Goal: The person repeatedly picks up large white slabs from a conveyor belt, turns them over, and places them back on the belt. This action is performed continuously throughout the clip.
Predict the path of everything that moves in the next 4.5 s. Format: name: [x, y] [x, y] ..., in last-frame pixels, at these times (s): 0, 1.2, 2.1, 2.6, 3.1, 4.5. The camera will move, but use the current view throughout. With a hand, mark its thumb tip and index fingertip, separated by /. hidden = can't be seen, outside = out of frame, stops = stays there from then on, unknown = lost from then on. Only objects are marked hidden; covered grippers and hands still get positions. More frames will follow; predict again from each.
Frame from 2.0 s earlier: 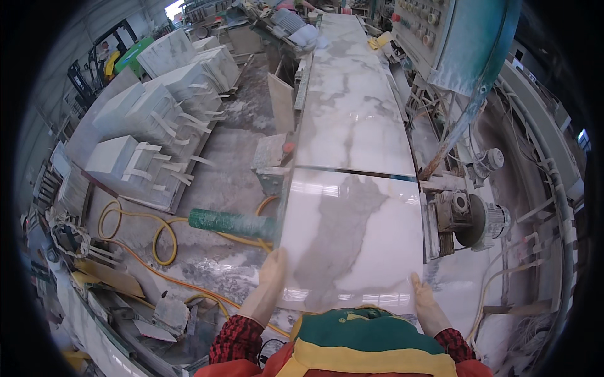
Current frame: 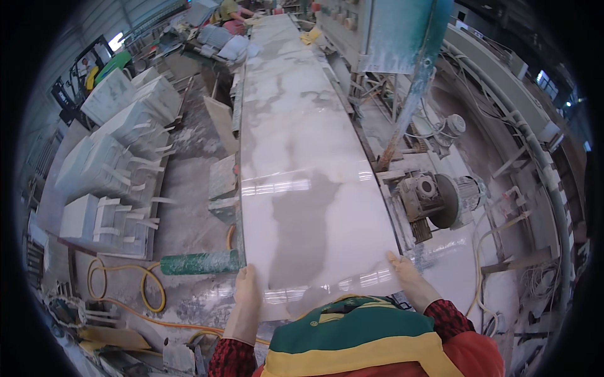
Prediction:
white marble slab with large gray patch: [316, 240] [321, 233] [325, 228] [305, 232] stops
left hand: [249, 265]/[255, 269] [243, 296]/[254, 297] outside outside outside outside
right hand: [388, 253]/[387, 262] [327, 278]/[324, 262] [344, 278]/[333, 271] [399, 284]/[397, 273] [363, 324]/[366, 320] outside

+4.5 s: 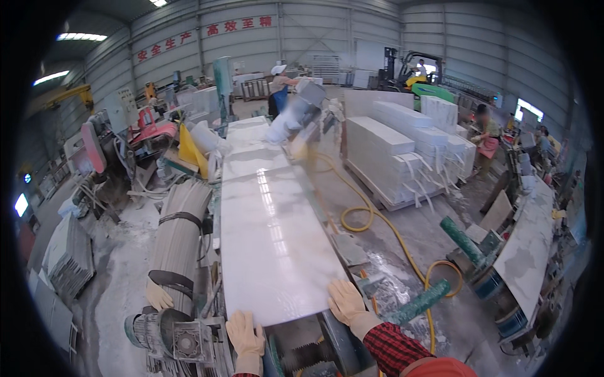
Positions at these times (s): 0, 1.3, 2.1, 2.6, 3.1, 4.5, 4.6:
left hand: [258, 328]/[247, 314] [247, 321]/[240, 310] [245, 324]/[239, 313] [247, 326]/[240, 315] [248, 328]/[241, 318] [248, 339]/[240, 325] [248, 340]/[240, 326]
right hand: [330, 300]/[330, 286] [332, 304]/[331, 294] [335, 301]/[332, 293] [336, 304]/[333, 296] [337, 305]/[335, 298] [341, 313]/[339, 305] [341, 314]/[339, 305]

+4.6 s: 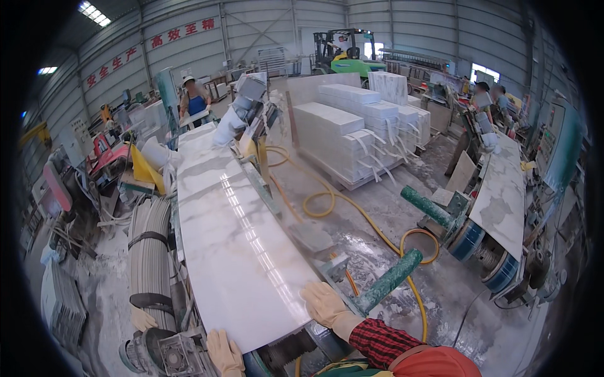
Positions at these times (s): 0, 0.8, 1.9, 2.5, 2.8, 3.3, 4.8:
left hand: [231, 344]/[221, 332] [235, 347]/[224, 336] [238, 352]/[228, 342] [236, 348]/[224, 333] [235, 342]/[223, 326] [236, 340]/[224, 324] [242, 344]/[230, 331]
right hand: [309, 302]/[305, 294] [313, 306]/[308, 297] [317, 310]/[313, 303] [300, 310]/[299, 294] [299, 309]/[297, 293] [293, 301]/[290, 284] [296, 291]/[292, 279]

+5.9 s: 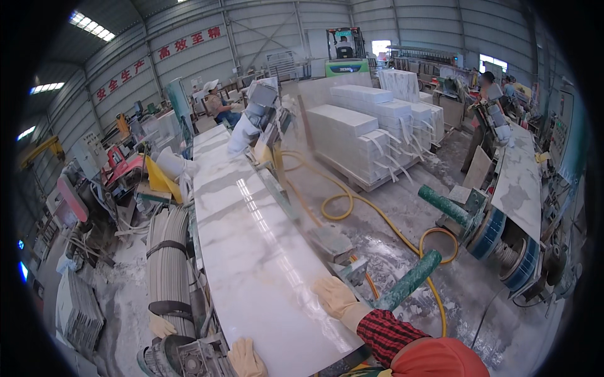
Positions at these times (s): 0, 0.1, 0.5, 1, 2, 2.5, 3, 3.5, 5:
white marble slab with faint beige veins: [270, 297] [270, 297] [270, 297] [270, 297] [297, 320] [293, 330] [292, 350] [300, 355] [389, 332]
left hand: [255, 352]/[249, 339] [256, 352]/[249, 340] [258, 353]/[248, 341] [255, 355]/[246, 344] [266, 359]/[256, 345] [269, 370]/[259, 356] outside/[272, 373] outside/[273, 370] [279, 303]/[263, 315]
right hand: [322, 297]/[315, 290] [322, 298]/[316, 290] [323, 298]/[317, 291] [329, 313]/[324, 301] [375, 365]/[377, 352] [333, 356]/[330, 357] [348, 369]/[348, 363] outside [403, 359]/[399, 349]

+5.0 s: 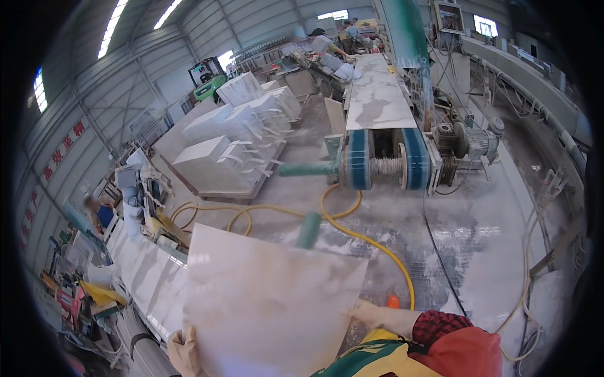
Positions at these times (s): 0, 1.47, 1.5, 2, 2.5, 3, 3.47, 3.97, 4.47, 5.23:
white marble slab with faint beige veins: [266, 306] [381, 163] [381, 162] [380, 150] [379, 143] [379, 138] [379, 138] [379, 135] [379, 124] [379, 127]
left hand: [190, 327]/[191, 342] [338, 177]/[337, 187] [338, 177]/[337, 187] [338, 175]/[337, 185] [342, 164]/[339, 175] [343, 164]/[336, 173] [343, 162]/[337, 172] [344, 160]/[337, 167] [370, 156]/[369, 144] [335, 181]/[334, 173]
right hand: [343, 314]/[336, 308] [423, 175]/[434, 180] [423, 174]/[434, 180] [425, 185]/[425, 187] [425, 183]/[428, 190] [424, 174]/[426, 181] [424, 173]/[426, 180] [424, 172]/[426, 181] [415, 158]/[418, 152] [375, 174]/[373, 164]

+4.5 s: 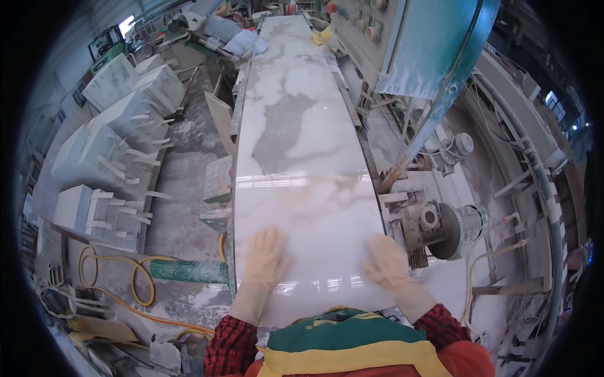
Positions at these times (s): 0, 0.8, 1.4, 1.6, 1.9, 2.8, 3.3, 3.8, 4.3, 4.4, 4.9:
white marble slab with faint beige veins: [310, 243] [310, 247] [301, 263] [306, 276] [288, 284] stops
left hand: [288, 258]/[283, 235] [240, 311]/[234, 296] outside outside outside outside outside outside outside outside outside
right hand: [366, 261]/[371, 244] [299, 294]/[294, 274] [308, 293]/[293, 286] [374, 274]/[367, 266] [406, 292]/[406, 283] [336, 368]/[340, 360] outside outside outside outside outside

